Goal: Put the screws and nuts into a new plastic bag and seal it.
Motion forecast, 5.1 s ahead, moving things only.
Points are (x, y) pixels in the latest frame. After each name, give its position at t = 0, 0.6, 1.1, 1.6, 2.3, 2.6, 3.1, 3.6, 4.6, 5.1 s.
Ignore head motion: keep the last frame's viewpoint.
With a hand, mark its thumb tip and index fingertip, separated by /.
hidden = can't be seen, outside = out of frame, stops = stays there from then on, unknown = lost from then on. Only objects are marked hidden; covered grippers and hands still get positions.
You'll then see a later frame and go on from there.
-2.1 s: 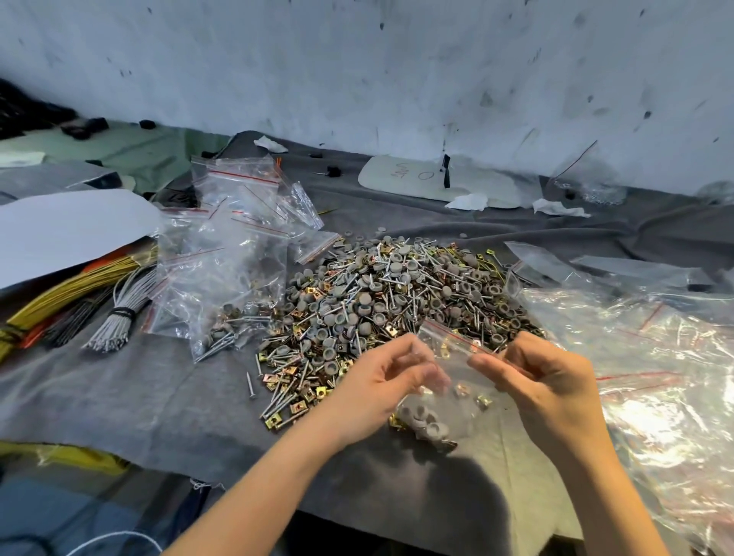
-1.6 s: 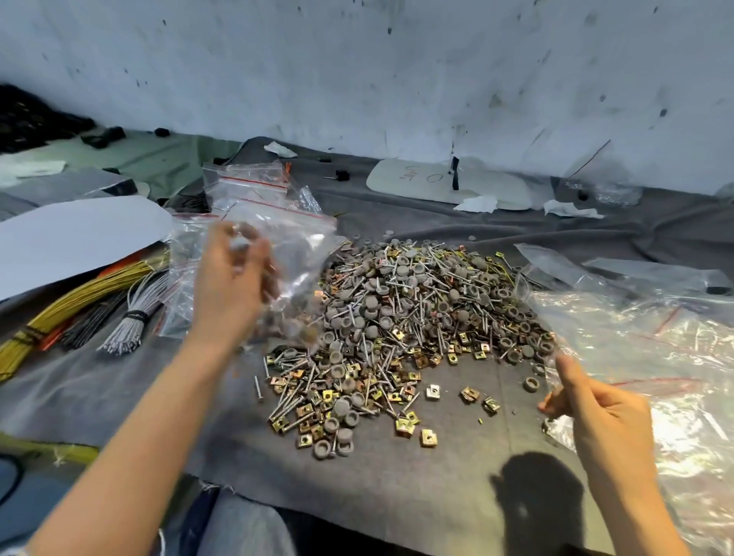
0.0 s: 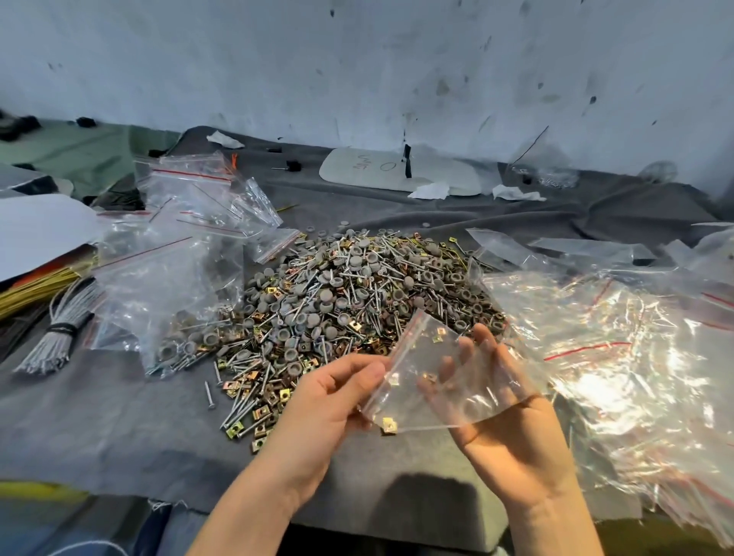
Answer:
new clear zip bag with red strip: (447, 378) (396, 362) (402, 349) (449, 409) (340, 415) (357, 413) (411, 427) (419, 452) (413, 431) (403, 443)
square metal clip nut: (393, 378) hidden hidden hidden hidden hidden (387, 367) (392, 380) (395, 360) hidden
left hand: (386, 374)/(404, 370) (396, 386)/(394, 387) (414, 391)/(394, 398) (420, 429)/(447, 444) (296, 353)/(297, 371) (317, 367)/(341, 353) (381, 376)/(392, 386) (389, 394)/(393, 400) (395, 371)/(393, 369) (379, 373)/(383, 384)
right hand: (498, 345)/(477, 329) (483, 346)/(478, 355) (424, 370)/(407, 369) (471, 386)/(451, 391) (384, 381)/(382, 372) (390, 368)/(394, 358) (379, 385)/(382, 362) (385, 394)/(381, 363) (394, 370)/(383, 351) (388, 384)/(379, 366)

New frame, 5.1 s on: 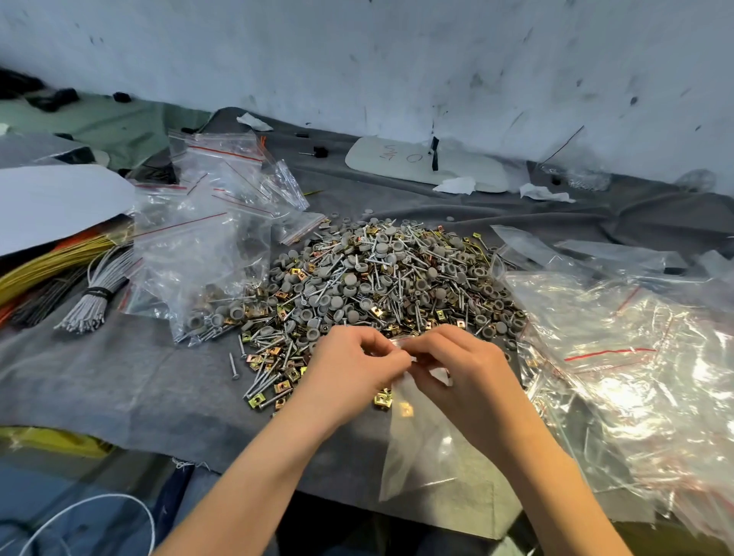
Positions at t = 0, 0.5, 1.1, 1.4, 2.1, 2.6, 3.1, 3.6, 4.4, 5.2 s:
new clear zip bag with red strip: (422, 426) (401, 445) (423, 419) (420, 413) (442, 412) (438, 413) (445, 432) (437, 445) (432, 469) (444, 430)
square metal clip nut: hidden hidden (406, 347) (415, 348) (434, 332) (435, 337) (435, 347) (435, 352) hidden (444, 354)
left hand: (402, 358)/(405, 368) (404, 365)/(412, 370) (399, 356)/(405, 344) (408, 359)/(415, 342) (410, 338)/(425, 340) (419, 345)/(430, 339) (424, 347)/(430, 355) (428, 352)/(436, 362) (425, 365)/(427, 380) (435, 368)/(440, 345)
right hand: (410, 369)/(402, 351) (400, 369)/(414, 363) (407, 361)/(411, 347) (412, 361)/(412, 334) (435, 338)/(436, 325) (435, 345)/(432, 330) (430, 359)/(429, 345) (430, 362)/(431, 341) (419, 399)/(441, 390) (440, 365)/(443, 360)

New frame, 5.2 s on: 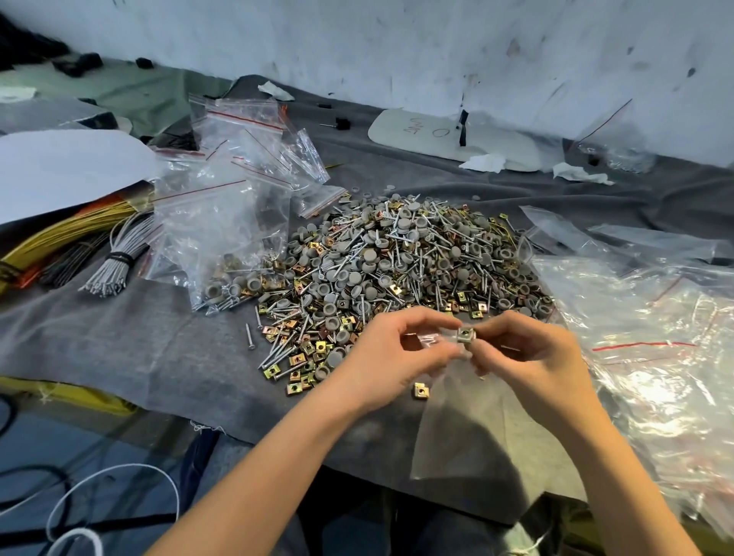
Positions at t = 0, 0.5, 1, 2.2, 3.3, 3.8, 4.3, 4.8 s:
new clear zip bag with red strip: (461, 413) (455, 387) (445, 397) (431, 454) (442, 464) (442, 458) (450, 459) (433, 456)
square metal clip nut: (466, 336) (471, 334) (462, 338) hidden hidden (440, 360) hidden hidden
left hand: (455, 349)/(461, 326) (469, 341)/(473, 318) (461, 345)/(465, 329) (429, 360)/(446, 370) (440, 364)/(446, 375) (436, 367)/(446, 366) (429, 364)/(433, 375) (441, 363)/(438, 365)
right hand: (461, 347)/(464, 342) (486, 344)/(458, 335) (476, 340)/(458, 345) (430, 384)/(440, 357) (432, 390)/(444, 371) (449, 379)/(449, 362) (418, 365)/(424, 347) (435, 383)/(441, 371)

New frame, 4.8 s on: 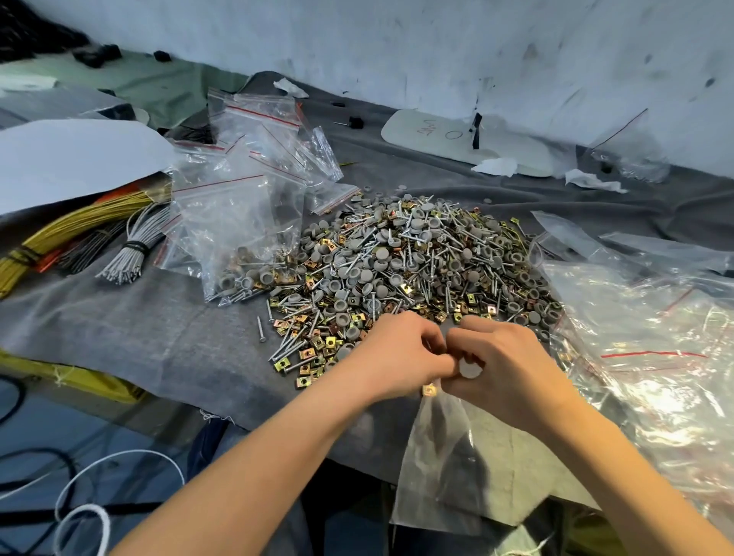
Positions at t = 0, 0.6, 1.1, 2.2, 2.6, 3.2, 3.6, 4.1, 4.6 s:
new clear zip bag with red strip: (440, 454) (435, 440) (475, 415) (456, 403) (460, 411) (465, 416) (464, 416) (467, 396) (479, 420)
square metal clip nut: hidden hidden (469, 329) (463, 353) (471, 357) (468, 368) (470, 365) (471, 362) (463, 365)
left hand: (450, 362)/(448, 364) (445, 340)/(455, 361) (434, 332)/(454, 329) (454, 356)/(464, 347) (466, 361)/(473, 350) (461, 364)/(468, 355) (458, 374)/(465, 361) (459, 363)/(456, 356) (460, 371)/(462, 380)
right hand: (445, 382)/(452, 370) (448, 357)/(445, 333) (461, 343)/(461, 328) (456, 365)/(450, 368) (464, 366)/(462, 373) (464, 370)/(458, 376) (456, 373)/(449, 380) (469, 372)/(466, 364) (457, 378)/(454, 354)

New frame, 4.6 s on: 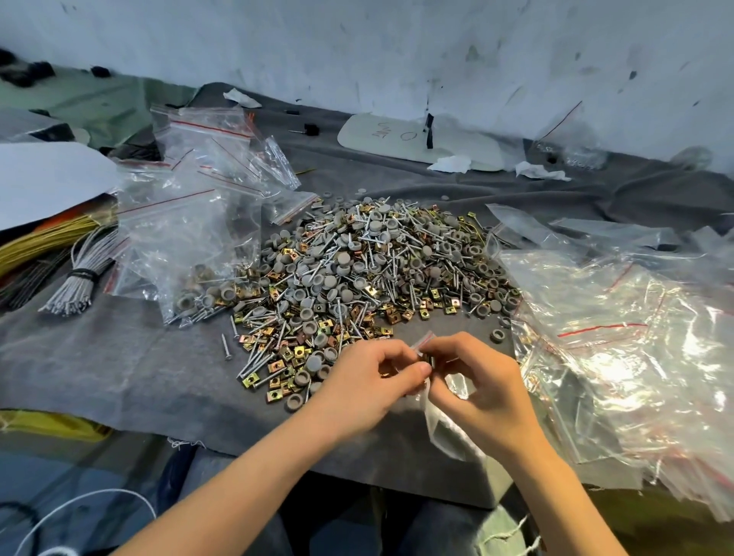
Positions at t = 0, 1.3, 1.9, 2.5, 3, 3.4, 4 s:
new clear zip bag with red strip: (447, 410) (445, 404) (438, 401) (427, 384) (440, 391) (438, 390) (431, 393)
square metal clip nut: (428, 359) (423, 369) (425, 359) hidden hidden hidden (417, 337)
left hand: (425, 365)/(429, 374) (424, 384)/(415, 381) (417, 369)/(411, 359) (418, 355)/(425, 335) (422, 354)/(425, 336) (419, 356)/(419, 345) (418, 340)/(419, 324)
right hand: (423, 372)/(418, 350) (423, 387)/(417, 367) (428, 373)/(419, 357) (421, 354)/(406, 345) (420, 355)/(420, 365) (419, 355)/(421, 365) (418, 335)/(404, 341)

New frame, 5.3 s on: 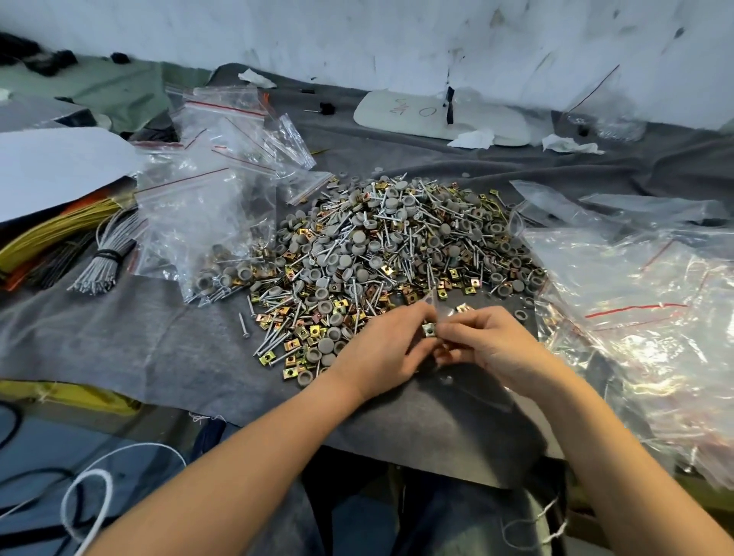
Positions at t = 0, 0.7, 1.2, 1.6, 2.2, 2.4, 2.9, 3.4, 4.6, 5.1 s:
new clear zip bag with red strip: (461, 369) (454, 348) (453, 350) (454, 351) (459, 358) (460, 358) (431, 331) (433, 322) (462, 312) (440, 282)
silver screw: hidden hidden hidden hidden hidden hidden hidden hidden (454, 217) (415, 345)
left hand: (437, 334)/(435, 315) (416, 328)/(428, 310) (422, 330)/(426, 305) (417, 329)/(425, 307) (420, 333)/(426, 311) (421, 332)/(434, 301) (410, 321)/(418, 310) (408, 312)/(418, 303) (432, 315)/(433, 309) (382, 262)/(387, 273)
right hand: (434, 330)/(426, 338) (426, 317)/(420, 328) (422, 331)/(424, 320) (421, 331)/(422, 332) (426, 326)/(435, 332) (429, 325)/(435, 332) (440, 312)/(448, 316) (439, 308)/(436, 303) (449, 220)/(454, 197) (419, 240)/(422, 238)

